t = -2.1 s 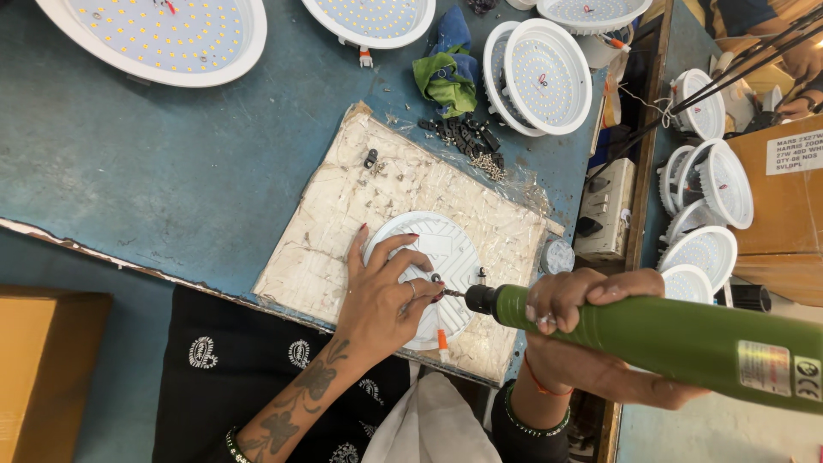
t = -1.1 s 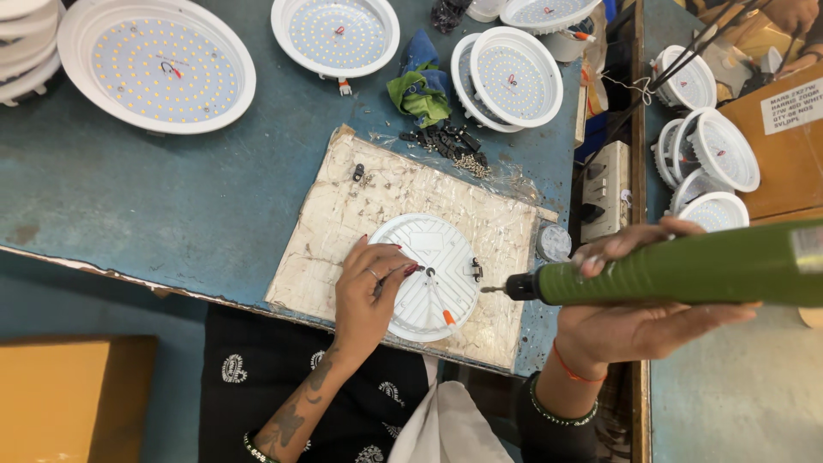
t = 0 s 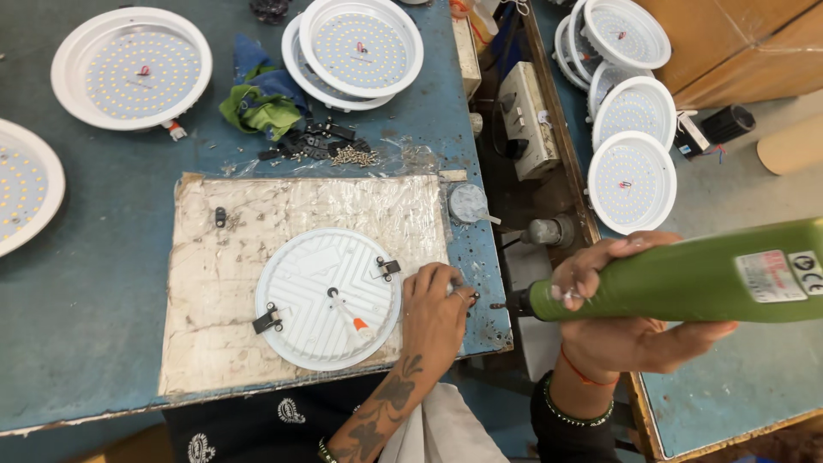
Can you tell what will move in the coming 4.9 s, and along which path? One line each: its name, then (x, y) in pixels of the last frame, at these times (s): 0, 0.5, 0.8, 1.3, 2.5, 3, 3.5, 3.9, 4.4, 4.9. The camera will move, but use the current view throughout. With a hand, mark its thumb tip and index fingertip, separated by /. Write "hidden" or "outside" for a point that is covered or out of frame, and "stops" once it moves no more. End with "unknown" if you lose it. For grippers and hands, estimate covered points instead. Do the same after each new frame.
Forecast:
green electric screwdriver: (682, 278) (648, 267) (646, 266) (634, 266) (619, 264) (701, 267) (693, 264) (655, 251) (644, 249) (643, 255)
small black plastic clamp: (473, 297) (477, 291) (478, 293) (476, 296) (474, 294) (472, 275) (485, 283) stops
left hand: (469, 303)/(472, 294) (473, 297)/(472, 290) (475, 298)/(473, 290) (475, 301)/(474, 292) (472, 299)/(471, 290) (467, 285)/(468, 274) (475, 294)/(481, 280) stops
right hand: (747, 335)/(631, 268) (700, 314)/(597, 260) (700, 312)/(599, 259) (691, 307)/(593, 255) (684, 303)/(592, 254) (753, 316)/(636, 255) (725, 310)/(623, 249) (684, 294)/(601, 235) (675, 291)/(582, 239) (671, 301)/(582, 244)

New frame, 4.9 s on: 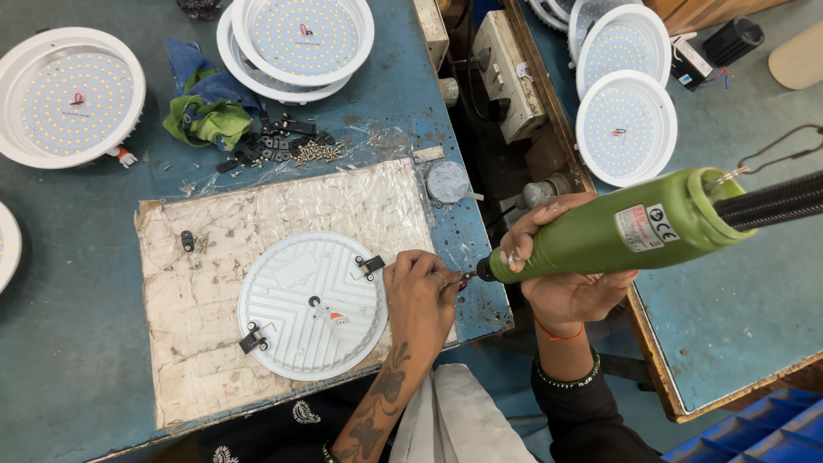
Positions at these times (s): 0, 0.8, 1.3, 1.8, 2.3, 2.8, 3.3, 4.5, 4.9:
green electric screwdriver: (611, 231) (575, 234) (589, 238) (599, 247) (628, 222) (663, 180) (547, 94) stops
small black plastic clamp: (463, 279) (462, 281) (464, 285) (467, 288) (469, 291) (463, 307) (432, 330) hidden hidden
left hand: (457, 285)/(460, 274) (457, 284)/(459, 277) (455, 292)/(461, 283) (455, 304)/(463, 296) (463, 302)/(463, 292) (456, 316)/(453, 303) (428, 348)/(422, 333) outside outside
right hand: (644, 280)/(549, 224) (608, 276)/(524, 220) (622, 293)/(537, 224) (634, 297)/(557, 241) (677, 274)/(582, 231) (723, 240)/(600, 193) (487, 333)/(490, 322) outside outside

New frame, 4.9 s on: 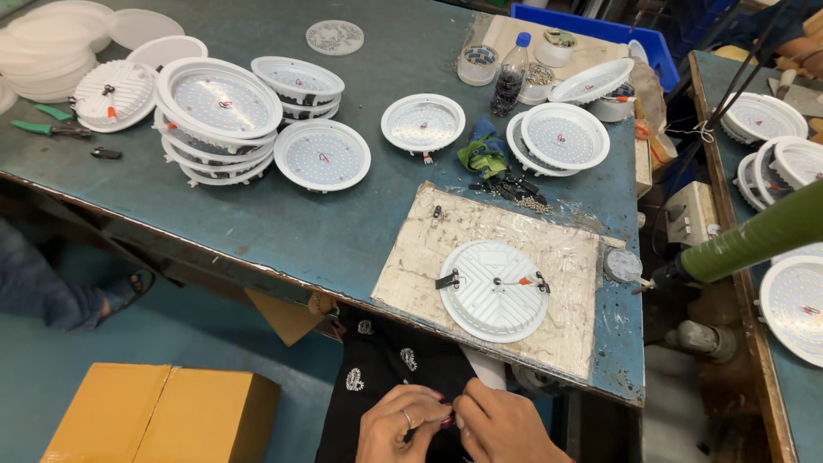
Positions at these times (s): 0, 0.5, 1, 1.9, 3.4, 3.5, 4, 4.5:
small black plastic clamp: hidden (398, 301) (386, 235) hidden hidden hidden (368, 243) (389, 233)
left hand: (439, 419)/(444, 408) (388, 312)/(388, 304) (379, 238)/(380, 232) (386, 234)/(384, 229) (385, 229)/(385, 227) (382, 233)/(381, 231) (366, 247)/(365, 245) (389, 236)/(387, 229)
right hand: (466, 428)/(467, 412) (567, 286)/(576, 292) (473, 161)/(476, 144) (427, 120)/(423, 115) (668, 332)/(670, 320) (675, 334)/(673, 322) (681, 346)/(675, 334) (672, 354)/(667, 343)

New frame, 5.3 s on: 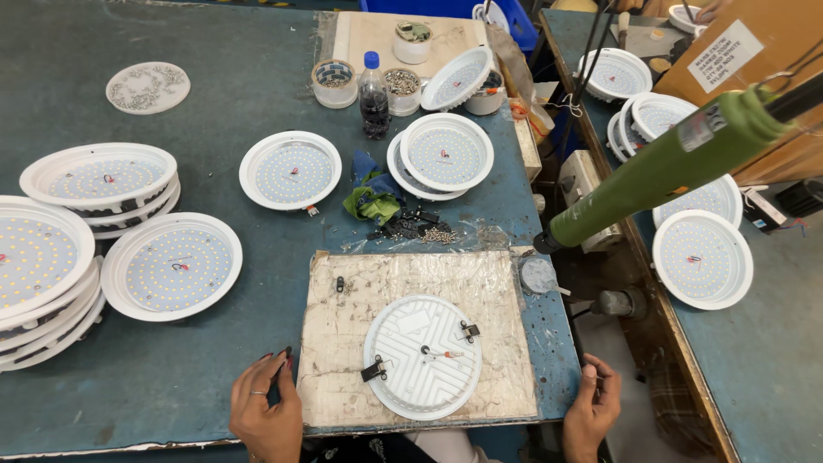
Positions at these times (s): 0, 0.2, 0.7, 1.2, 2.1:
small black plastic clamp: (288, 351) (288, 351) (296, 356) (332, 346) (317, 354)
left hand: (282, 369)/(279, 356) (282, 366)/(277, 356) (287, 363)/(282, 357) (326, 360)/(324, 350) (261, 391)/(261, 389)
right hand: (589, 363)/(586, 356) (590, 367)/(583, 361) (587, 369)/(579, 364) (582, 366)/(579, 360) (560, 351)/(552, 340)

